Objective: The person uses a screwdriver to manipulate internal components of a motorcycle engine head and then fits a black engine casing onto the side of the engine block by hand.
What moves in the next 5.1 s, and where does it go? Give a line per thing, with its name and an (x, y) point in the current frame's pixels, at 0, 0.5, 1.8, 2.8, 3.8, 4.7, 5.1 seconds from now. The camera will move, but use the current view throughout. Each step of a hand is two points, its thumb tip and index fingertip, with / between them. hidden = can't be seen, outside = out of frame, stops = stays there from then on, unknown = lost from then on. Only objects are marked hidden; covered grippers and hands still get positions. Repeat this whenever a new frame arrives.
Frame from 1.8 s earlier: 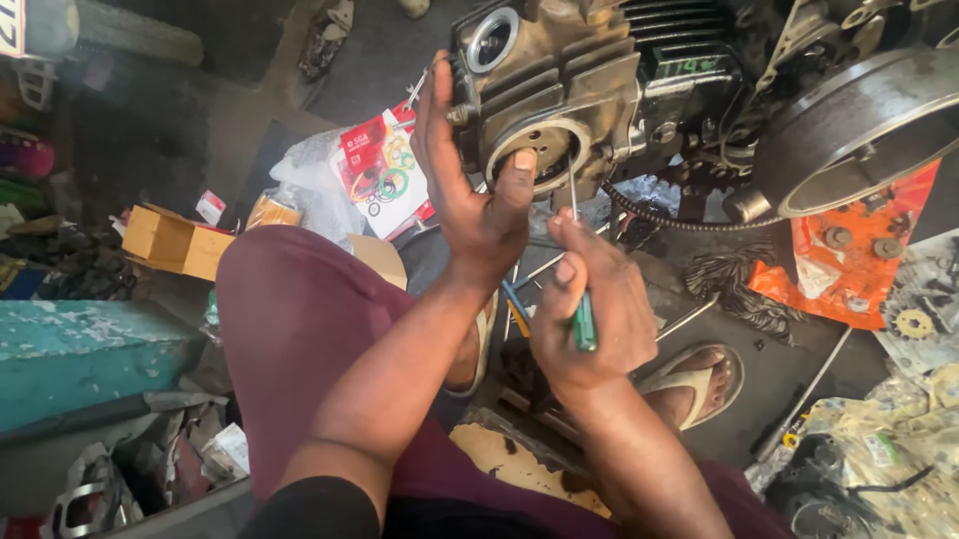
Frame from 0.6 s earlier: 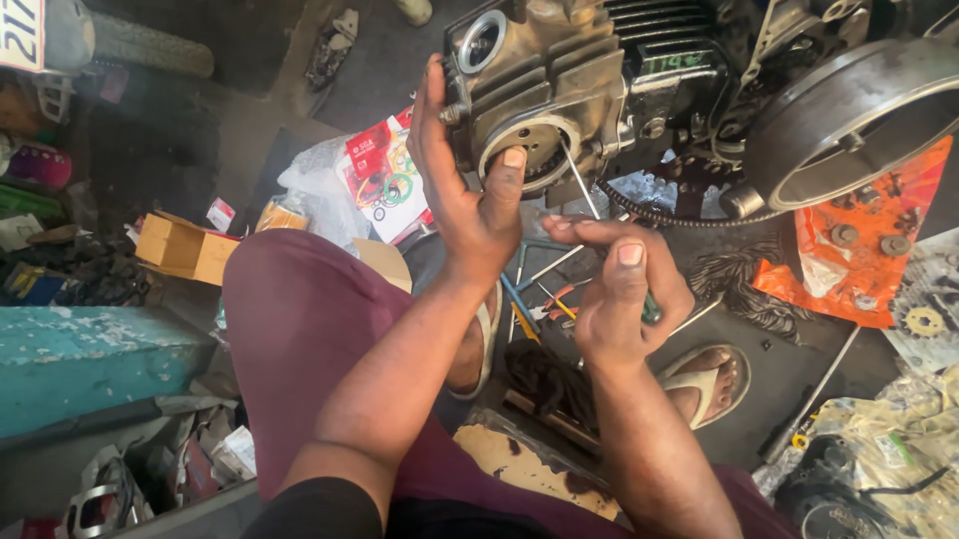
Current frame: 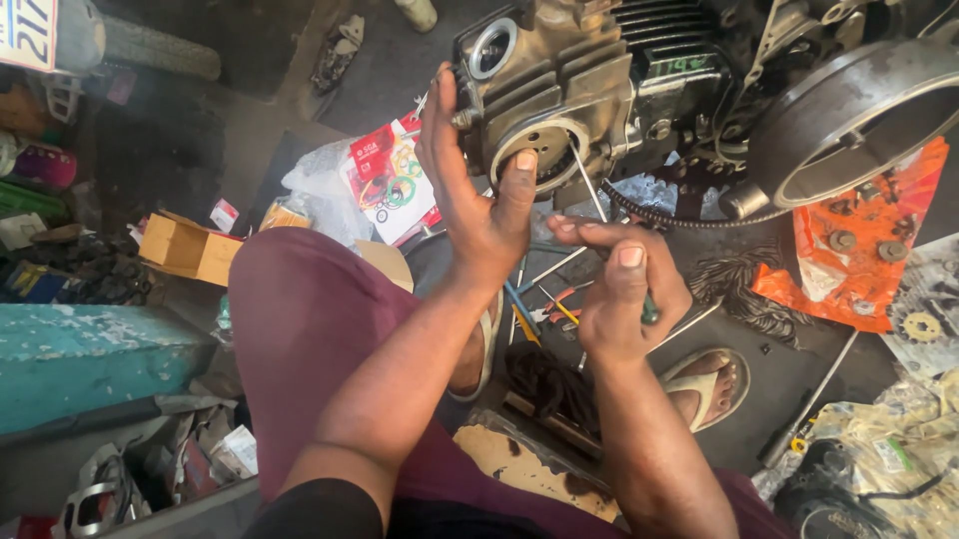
green-handled screwdriver: (604, 222) (595, 241) (639, 249) (629, 265) (678, 281) hidden hidden
round cam sprocket with holes: (538, 153) (535, 152) (531, 150) (522, 133) (558, 121) (537, 181) (538, 181)
metal flywheel rotor drum: (860, 126) (860, 126) (860, 126) (860, 126) (860, 126) (929, 67) (926, 70)
left hand: (530, 161)/(443, 97) (529, 164)/(438, 94) (534, 164)/(435, 98) (529, 157)/(427, 106) (561, 140)/(453, 66) (546, 175)/(438, 102) (551, 179)/(441, 103)
right hand: (632, 250)/(589, 231) (605, 257)/(578, 241) (611, 216)/(581, 204) (586, 225)/(578, 194) (627, 275)/(643, 276) (737, 219)/outside (732, 214)/outside

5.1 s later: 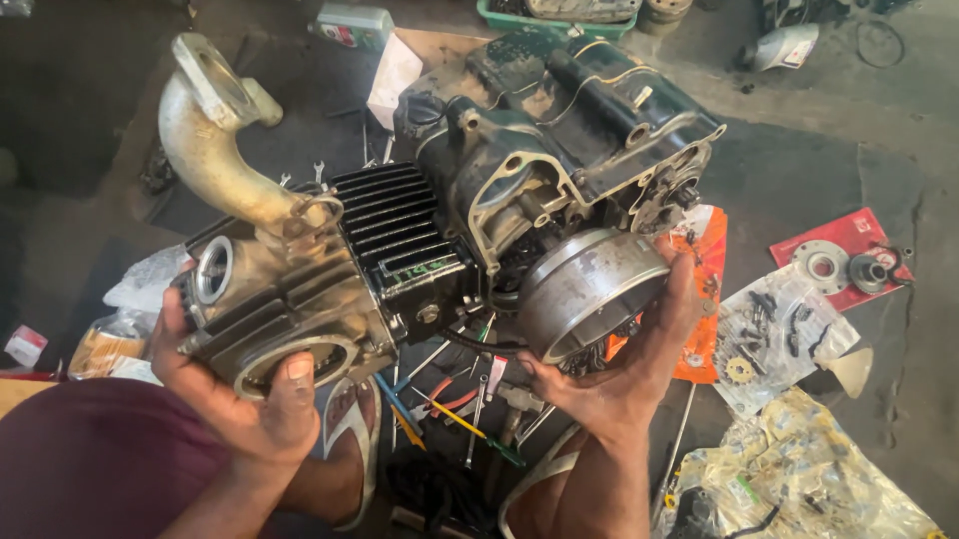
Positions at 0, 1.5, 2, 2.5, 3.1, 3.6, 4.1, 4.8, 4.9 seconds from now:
round cam sprocket with holes: (297, 368) (299, 322) (298, 318) (293, 332) (302, 329) (275, 363) stops
metal flywheel rotor drum: (593, 295) (564, 298) (596, 267) (598, 277) (618, 314) (603, 312) stops
left hand: (302, 374)/(166, 302) (326, 339)/(169, 292) (329, 338)/(174, 294) (281, 353)/(157, 286) (283, 343)/(162, 276) (257, 372)/(148, 299) stops
right hand: (518, 359)/(687, 266) (587, 302)/(592, 307) (605, 321)/(592, 289) (586, 324)/(598, 270) (550, 324)/(709, 278) (512, 354)/(691, 271) (515, 358)/(686, 279) (494, 372)/(692, 281) (502, 372)/(702, 273)

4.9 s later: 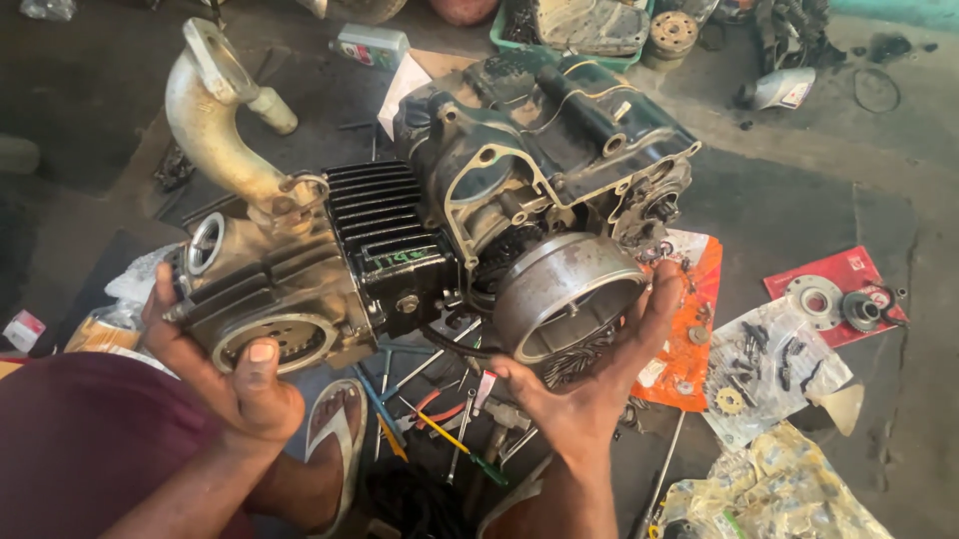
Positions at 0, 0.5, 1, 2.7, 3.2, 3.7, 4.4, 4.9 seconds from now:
green-handled screwdriver: (470, 351) (470, 351) (470, 351) (470, 351) hidden hidden (438, 357) (381, 363)
round cam sprocket with holes: (276, 341) (273, 346) (293, 305) hidden (343, 325) (332, 335) (326, 313) (311, 321)
metal flywheel rotor drum: (569, 296) (569, 302) (560, 273) hidden (617, 285) stops
black rag: (408, 497) (408, 497) (408, 497) (434, 421) (400, 439) stops
left hand: (260, 348)/(166, 272) (257, 356)/(160, 277) (292, 329)/(182, 263) unknown
right hand: (487, 368)/(675, 284) (489, 358)/(665, 276) (559, 323)/(616, 291) (444, 400)/(447, 388) (455, 310)/(472, 303) (466, 336)/(478, 325) (433, 395)/(428, 369) (394, 399)/(367, 380)

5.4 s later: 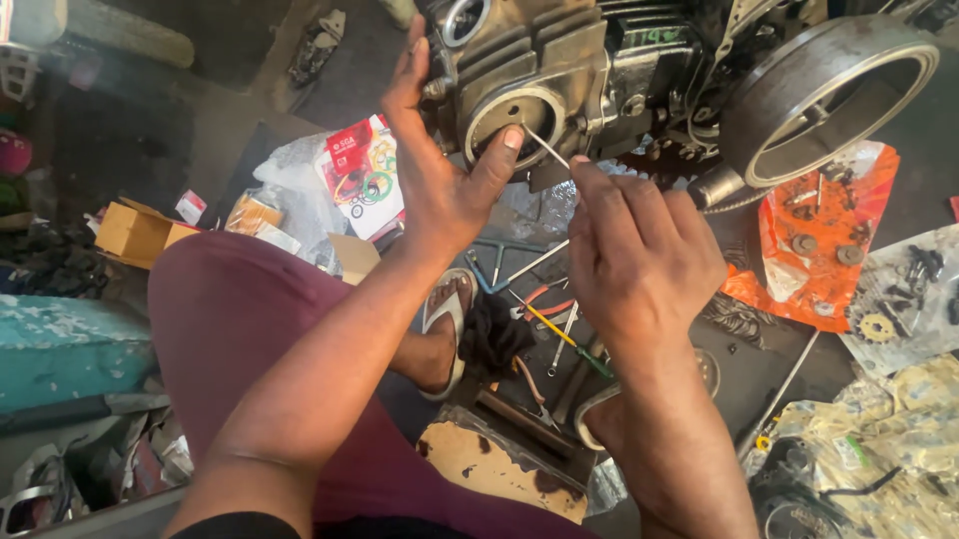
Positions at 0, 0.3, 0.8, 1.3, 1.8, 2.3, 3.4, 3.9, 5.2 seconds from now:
green-handled screwdriver: (569, 168) (567, 176) (557, 144) (494, 143) (487, 144) (480, 145) (556, 166) (568, 195) (480, 213)
round cam sprocket with holes: (511, 126) (505, 125) (504, 127) (495, 134) (486, 140) (493, 129) (503, 129) (510, 129) (495, 128)
left hand: (516, 137)/(421, 60) (511, 134)/(415, 60) (509, 129)/(401, 64) (515, 137)/(393, 69) (515, 144)/(389, 75) (503, 143)/(393, 67) (507, 135)/(407, 68) (500, 140)/(413, 67) (480, 138)/(403, 66)
right hand: (589, 197)/(580, 163) (587, 198)/(581, 177) (604, 171)/(584, 151) (569, 159)/(543, 134) (498, 172)/(503, 164) (521, 157)/(500, 134) (576, 197)/(569, 165) (571, 210)/(562, 165) (480, 220)/(507, 162)

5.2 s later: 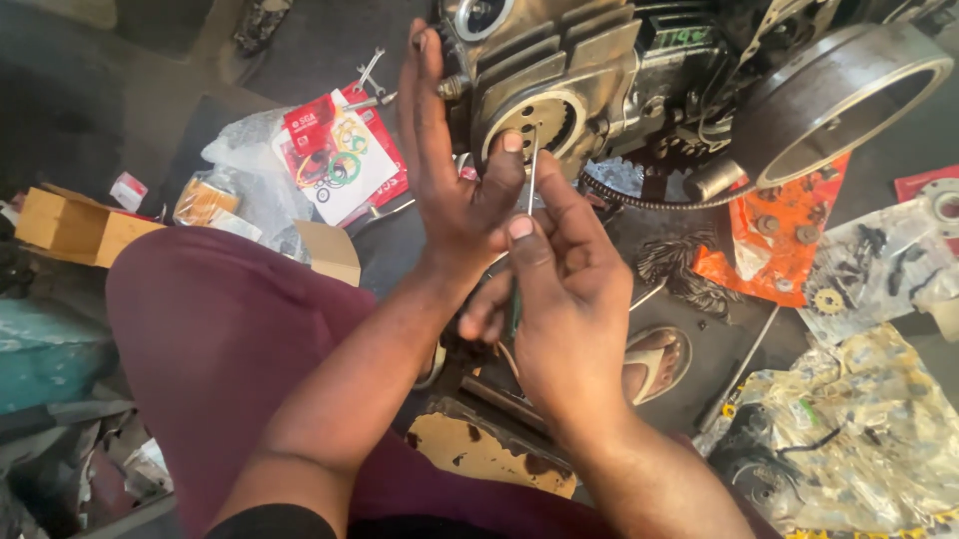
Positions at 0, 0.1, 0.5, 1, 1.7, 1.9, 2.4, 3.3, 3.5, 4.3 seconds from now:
green-handled screwdriver: (527, 225) (529, 226) (566, 224) (551, 211) (577, 201) (593, 176) (553, 211) (562, 187) (548, 212) (602, 215)
left hand: (516, 139)/(430, 57) (512, 137)/(427, 56) (514, 134)/(427, 57) (516, 124)/(431, 51) (514, 119)/(436, 56) (511, 119)/(434, 58) (515, 118)/(426, 49) (509, 118)/(417, 30) stops
right hand: (522, 231)/(541, 164) (526, 230)/(542, 165) (554, 236)/(562, 169) (551, 223)/(545, 163) (585, 211)/(563, 148) (611, 194)/(587, 145) (549, 183)/(543, 140) (556, 199)/(564, 159) (549, 187)/(555, 145) (594, 171)/(568, 148)

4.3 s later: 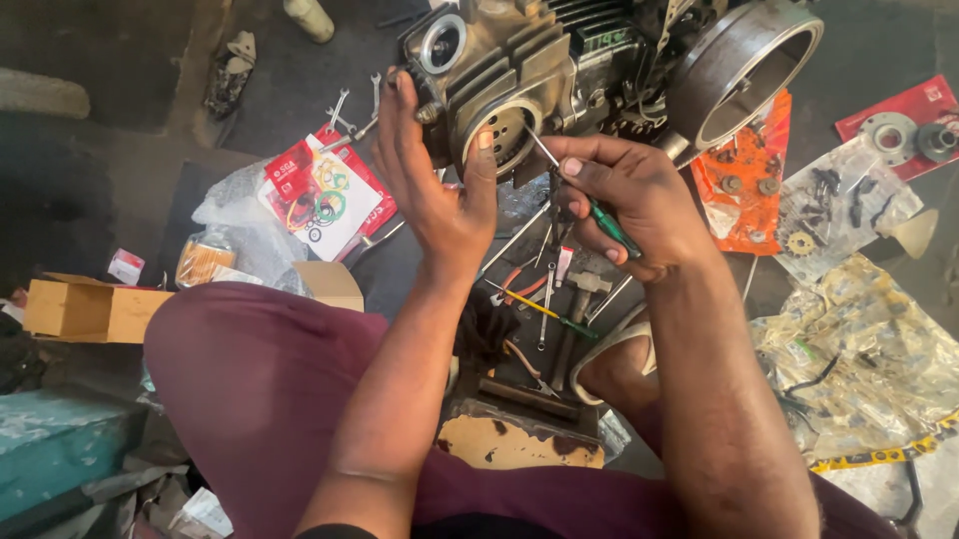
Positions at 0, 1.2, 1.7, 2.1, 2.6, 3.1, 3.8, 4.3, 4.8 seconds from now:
green-handled screwdriver: (584, 199) (546, 148) (543, 146) (539, 155) (548, 167) (532, 172) (584, 190) (562, 151) (562, 140)
round cam sprocket with holes: (502, 138) (499, 139) (497, 138) (496, 134) (497, 132) (504, 129) stops
left hand: (489, 138)/(402, 84) (482, 133)/(400, 86) (480, 134)/(398, 86) (483, 135)/(398, 84) (481, 135)/(399, 89) (496, 145)/(410, 92) (510, 138)/(407, 82) stops
right hand: (570, 165)/(544, 150) (554, 163)/(561, 150) (550, 164)/(558, 150) (550, 187)/(558, 165) (549, 179)/(547, 155) (539, 175)/(521, 116) (592, 192)/(584, 124) (584, 182)/(583, 144) (589, 186)/(580, 142)

